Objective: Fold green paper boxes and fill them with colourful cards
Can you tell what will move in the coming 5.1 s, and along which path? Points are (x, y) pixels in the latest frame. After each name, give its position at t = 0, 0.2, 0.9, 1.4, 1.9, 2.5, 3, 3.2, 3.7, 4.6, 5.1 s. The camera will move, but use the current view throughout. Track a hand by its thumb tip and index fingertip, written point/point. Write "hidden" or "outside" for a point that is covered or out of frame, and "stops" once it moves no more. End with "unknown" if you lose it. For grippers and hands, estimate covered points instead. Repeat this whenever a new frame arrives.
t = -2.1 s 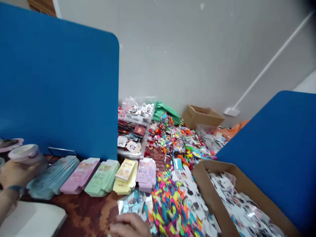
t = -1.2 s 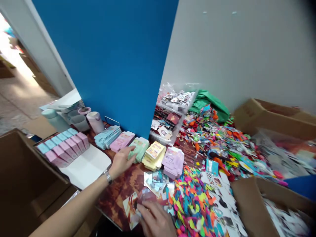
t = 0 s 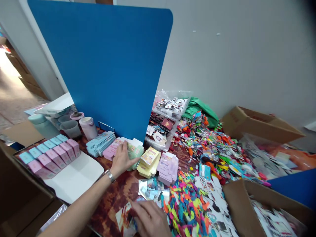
green paper box: (133, 151) (136, 156) (149, 177) (148, 183) (144, 184) (141, 175) (140, 178) (146, 187) (153, 192) (156, 196) (165, 197)
dark red card with gold emblem: hidden (146, 215) (146, 215) (146, 215) (146, 215) (147, 224) (164, 191) (164, 179) (166, 187) (163, 194) (172, 197)
left hand: (137, 156)/(127, 141) (140, 164)/(133, 149) (148, 184)/(150, 165) (148, 181)/(150, 159) (152, 193)/(145, 161) (145, 192)/(143, 165) (141, 187)/(138, 170) (147, 194)/(144, 176) (153, 201)/(153, 181) (154, 206)/(156, 183) (160, 204)/(164, 185)
right hand: (138, 213)/(132, 203) (149, 189)/(146, 175) (156, 176)/(152, 171) (153, 188)/(152, 170) (156, 183)/(154, 175) outside/(144, 204) (172, 193)/(170, 188) (175, 188)/(172, 181) (166, 198)/(162, 193) (201, 200)/(198, 195) (199, 197)/(201, 206)

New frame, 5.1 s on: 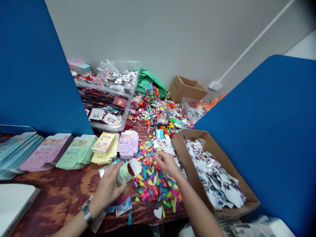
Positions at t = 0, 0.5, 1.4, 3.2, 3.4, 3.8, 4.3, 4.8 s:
green paper box: (126, 172) (130, 173) (128, 174) hidden (126, 167) (114, 162) (117, 164) (109, 168)
dark red card with gold emblem: (131, 169) (131, 169) (132, 169) hidden (129, 161) (119, 158) hidden hidden
small white picture card: (156, 155) (135, 163) hidden hidden hidden hidden hidden hidden
small light blue packet: (160, 134) (160, 134) (158, 133) (171, 128) stops
blue trinket in clear wrapper: hidden hidden hidden (174, 117) (155, 120) (124, 152) (121, 156) (117, 161)
right hand: (155, 156)/(156, 161) (135, 168)/(131, 166) (159, 134)/(158, 129) (170, 115)/(171, 118) (161, 118)/(162, 122) (130, 146)/(130, 150) (124, 164)/(121, 164) (132, 159)/(124, 156)

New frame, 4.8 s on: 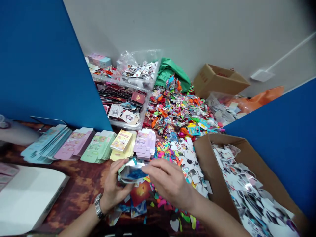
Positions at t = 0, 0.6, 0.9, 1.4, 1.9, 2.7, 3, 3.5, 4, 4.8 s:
green paper box: (126, 174) (125, 177) (124, 179) (122, 183) (126, 182) (125, 179) (126, 175) (127, 176) (125, 172) (96, 203)
blue trinket in clear wrapper: (135, 173) (149, 170) (142, 171) (131, 178) (137, 168) (135, 169) (135, 169) (134, 170) hidden hidden
left hand: (131, 176)/(125, 161) (131, 178)/(123, 163) (131, 177)/(126, 161) (129, 179)/(126, 164) (131, 179)/(128, 162) (131, 178)/(130, 161) (130, 180)/(126, 161) (129, 179)/(126, 161) (131, 176)/(126, 158) (127, 183)/(123, 163)
right hand: (152, 172)/(144, 169) (168, 167)/(158, 160) (152, 169)/(149, 157) (139, 179)/(131, 176) (144, 173)/(141, 176) (141, 180)/(137, 182) (157, 138)/(155, 134) (157, 127)/(158, 126) (158, 124)/(158, 124) (135, 172)/(127, 170)

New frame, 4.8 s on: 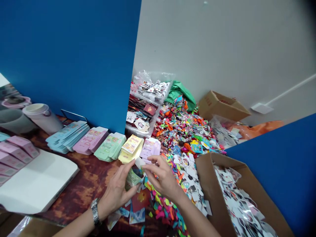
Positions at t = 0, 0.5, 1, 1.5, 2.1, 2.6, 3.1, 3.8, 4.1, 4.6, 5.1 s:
green paper box: (133, 176) (134, 180) (133, 182) (131, 183) (128, 181) (71, 186) (61, 194) stops
green paper box: hidden hidden hidden hidden hidden (105, 148) (113, 143) (118, 162) (124, 170) (124, 174) (120, 180)
left hand: (134, 183)/(135, 162) (133, 184)/(137, 168) (133, 186)/(136, 171) (132, 185)/(133, 166) (129, 186)/(126, 164) (75, 188)/(73, 170) (118, 149)/(108, 137) (119, 168)/(117, 150) (124, 176)/(125, 155) (123, 178)/(126, 159) (121, 178)/(123, 154)
right hand: (145, 172)/(139, 168) (145, 173)/(142, 173) (145, 180)/(137, 173) (141, 180)/(136, 175) (135, 188)/(131, 173) (126, 192)/(121, 179) (127, 195)/(120, 185) (126, 170)/(122, 160) (135, 168)/(133, 157) (133, 166)/(129, 163) (127, 183)/(125, 165)

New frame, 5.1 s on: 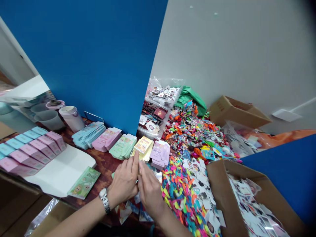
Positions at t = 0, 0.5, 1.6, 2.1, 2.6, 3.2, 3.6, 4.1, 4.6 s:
green paper box: (137, 172) (143, 170) (141, 172) (143, 174) (145, 172) (136, 171) (133, 167) (146, 176) (150, 178)
dark blue glossy card: hidden hidden hidden hidden hidden (147, 183) (149, 186) (151, 177) (149, 178)
left hand: (134, 174)/(138, 152) (138, 175)/(137, 154) (143, 177)/(135, 156) (139, 177)/(139, 156) (147, 194)/(130, 152) (141, 182)/(138, 158) (132, 174)/(131, 157) (141, 182)/(144, 165) (144, 185)/(146, 165)
right hand: (140, 178)/(140, 161) (140, 180)/(145, 160) (148, 179)/(143, 170) (144, 183)/(144, 169) (159, 167)/(158, 162) (145, 191)/(151, 180) (163, 184)/(159, 184) (161, 179)/(155, 172) (187, 165)/(188, 164)

